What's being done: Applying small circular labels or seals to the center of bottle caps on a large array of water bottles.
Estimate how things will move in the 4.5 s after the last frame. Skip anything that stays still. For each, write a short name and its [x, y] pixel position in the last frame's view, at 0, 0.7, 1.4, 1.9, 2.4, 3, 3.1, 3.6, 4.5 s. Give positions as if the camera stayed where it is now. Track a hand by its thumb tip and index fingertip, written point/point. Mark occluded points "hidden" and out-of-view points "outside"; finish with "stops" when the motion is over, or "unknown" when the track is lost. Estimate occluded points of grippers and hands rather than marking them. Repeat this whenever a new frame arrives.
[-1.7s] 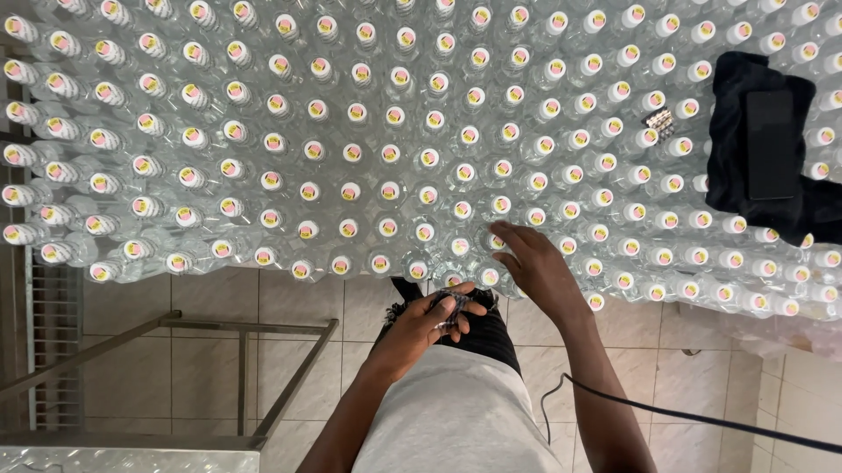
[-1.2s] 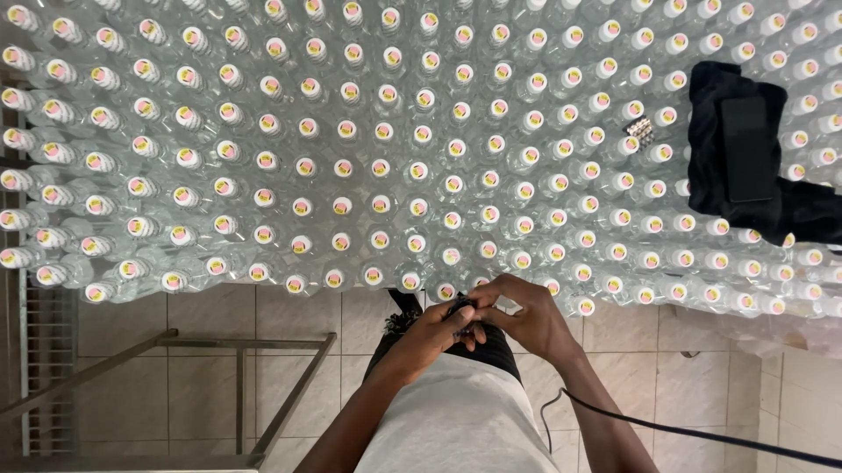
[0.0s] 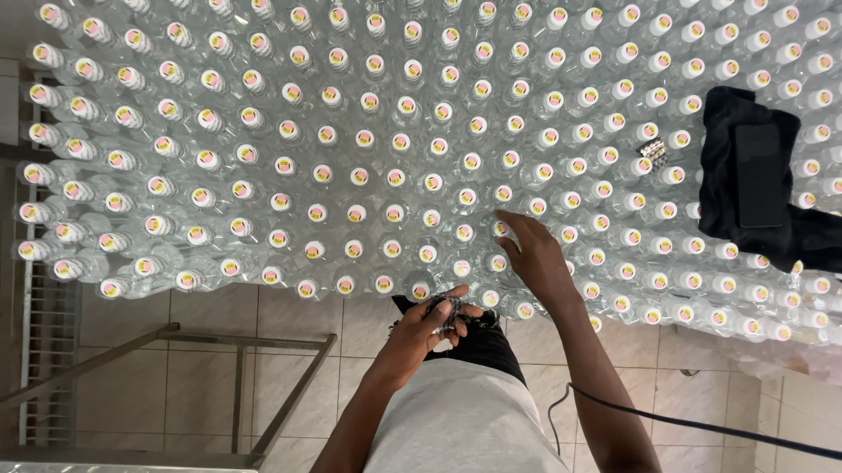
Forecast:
bundle of shiny patterned cap seals: [445, 315] [430, 315] [456, 321] [509, 335] [481, 343] [502, 348] [506, 347] [508, 350] [534, 340]
left hand: [446, 302]/[462, 285] [427, 305]/[446, 287] [460, 310]/[478, 293] [524, 337]/[538, 331] [481, 335]/[483, 314] [500, 341]/[499, 317] [504, 341]/[501, 317] [506, 345]/[504, 318] [548, 338]/[557, 322]
right hand: [497, 240]/[497, 214] [489, 240]/[490, 214] [509, 283]/[511, 257] [530, 341]/[529, 322] [532, 298]/[517, 287] [530, 309]/[518, 296] [529, 307]/[516, 296] [526, 313]/[507, 299] [548, 341]/[543, 317]

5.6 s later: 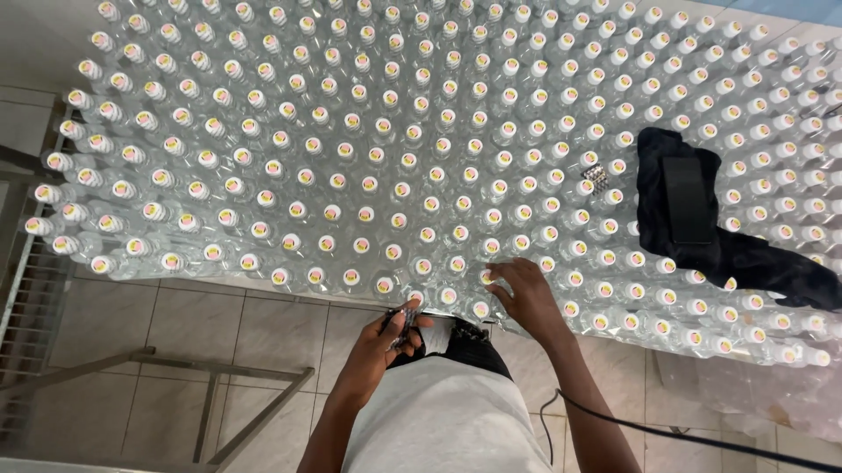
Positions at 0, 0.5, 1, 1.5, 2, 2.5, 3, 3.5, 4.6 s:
bundle of shiny patterned cap seals: [403, 325] [449, 316] [491, 307] [444, 296] [390, 274] [378, 263] [381, 273] [406, 275] [496, 285]
left hand: [401, 314]/[417, 299] [449, 306]/[465, 298] [503, 300]/[515, 301] [433, 280]/[451, 265] [367, 264]/[391, 240] [354, 245]/[386, 229] [363, 255]/[396, 239] [394, 255]/[423, 242] [502, 268]/[511, 264]
right hand: [487, 288]/[489, 279] [481, 313]/[484, 282] [504, 308]/[503, 289] [493, 232]/[485, 225] [487, 258]/[489, 249] [484, 260]/[481, 239] [485, 260]/[478, 238] [483, 262]/[476, 244] [526, 261]/[517, 247]

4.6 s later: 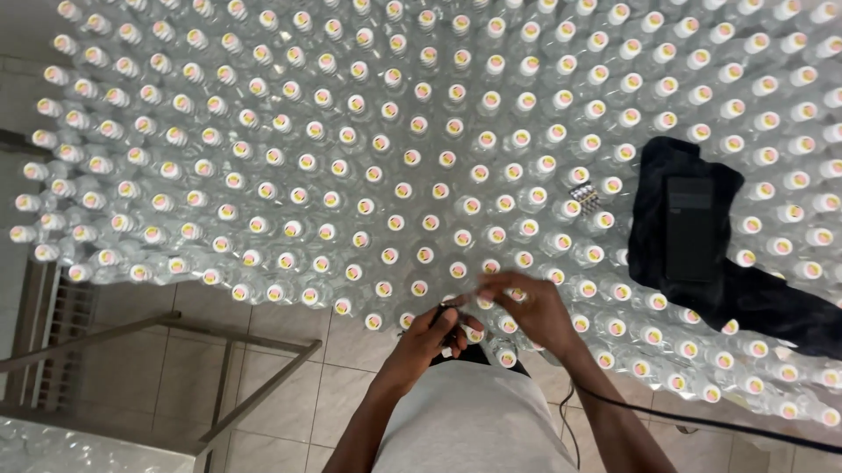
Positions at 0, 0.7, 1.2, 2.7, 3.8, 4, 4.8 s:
bundle of shiny patterned cap seals: [449, 323] [384, 335] [375, 334] [361, 344] [482, 308] [499, 309] [369, 318]
left hand: [452, 309]/[472, 297] [372, 317]/[395, 298] [369, 319]/[395, 297] [351, 327]/[375, 307] [491, 295]/[510, 304] [509, 297]/[523, 309] [360, 299]/[383, 283]
right hand: [488, 295]/[479, 280] [463, 249]/[464, 235] [462, 254]/[454, 228] [471, 215]/[472, 204] [491, 300]/[488, 288] [507, 299]/[507, 287] [477, 167]/[476, 155]

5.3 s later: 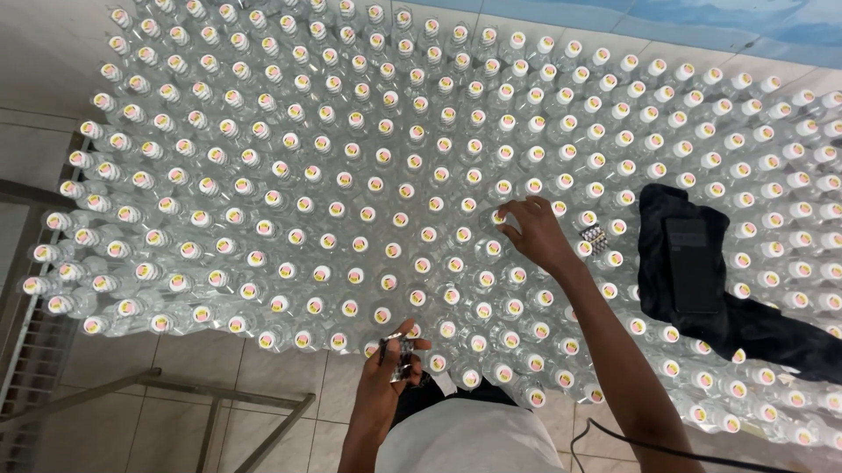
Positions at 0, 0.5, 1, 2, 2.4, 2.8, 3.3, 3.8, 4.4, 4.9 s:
bundle of shiny patterned cap seals: [400, 357] [473, 330] [511, 329] [390, 366] [433, 348] [472, 332] [473, 330] [426, 342] [426, 357] [456, 346]
left hand: [393, 340]/[411, 321] [473, 312]/[491, 313] [519, 317]/[534, 328] [382, 347]/[394, 332] [426, 330]/[439, 315] [470, 315]/[481, 299] [480, 316]/[496, 327] [427, 323]/[438, 307] [420, 339]/[430, 326] [453, 328]/[460, 319]
right hand: [498, 227]/[500, 217] [490, 315]/[490, 292] [524, 319]/[518, 308] [501, 192]/[503, 183] [501, 195]/[504, 184] [507, 210]/[508, 182] [484, 325]/[480, 310] [465, 292]/[455, 278] [508, 142]/[504, 134] [501, 162]/[504, 145]

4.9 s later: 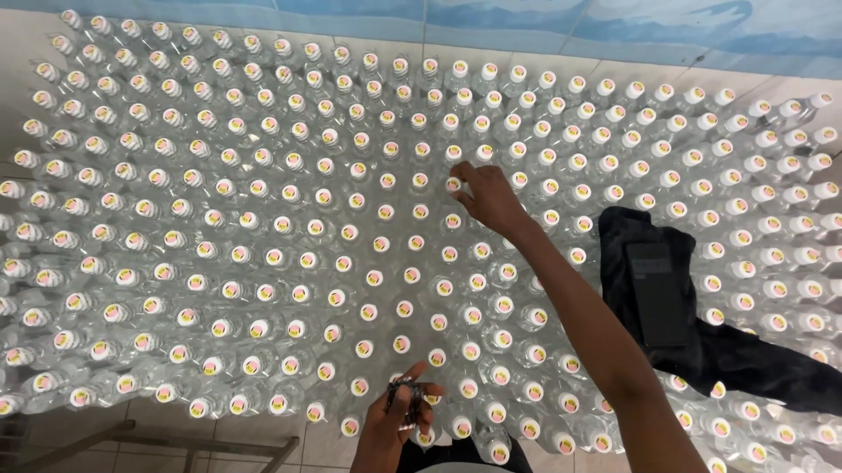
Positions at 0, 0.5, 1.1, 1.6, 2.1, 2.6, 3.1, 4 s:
bundle of shiny patterned cap seals: [409, 401] [380, 400] [395, 410] [428, 393] [417, 419] [373, 431] [355, 430] [477, 418]
left hand: [402, 383]/[417, 367] [372, 380]/[394, 359] [397, 397]/[420, 400] [427, 378]/[445, 359] [413, 397]/[427, 376] [368, 410]/[383, 391] [351, 416]/[366, 393] [487, 411]/[510, 403]
right hand: [454, 195]/[454, 177] [437, 259]/[429, 243] [404, 397]/[389, 385] [448, 345]/[431, 329] [461, 132]/[454, 123] [450, 164]/[454, 156] [454, 167]/[448, 139] [501, 413]/[494, 396]

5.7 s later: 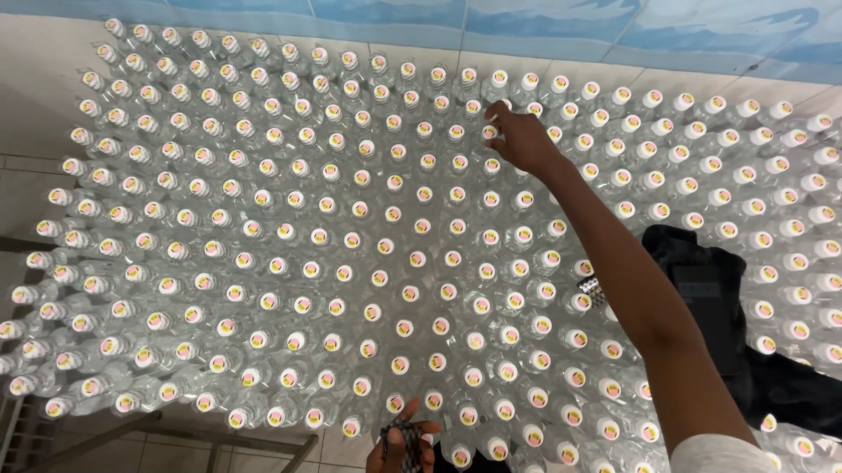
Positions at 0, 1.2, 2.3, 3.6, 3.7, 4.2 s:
bundle of shiny patterned cap seals: [404, 444] [459, 436] hidden [467, 421] [463, 401] [492, 385]
left hand: [393, 431]/[414, 406] [467, 423]/[483, 413] unknown
right hand: [488, 146]/[489, 120] [494, 439]/[486, 426] [510, 80]/[502, 72] [508, 120]/[499, 88] [518, 117]/[503, 95] [514, 378]/[500, 370]

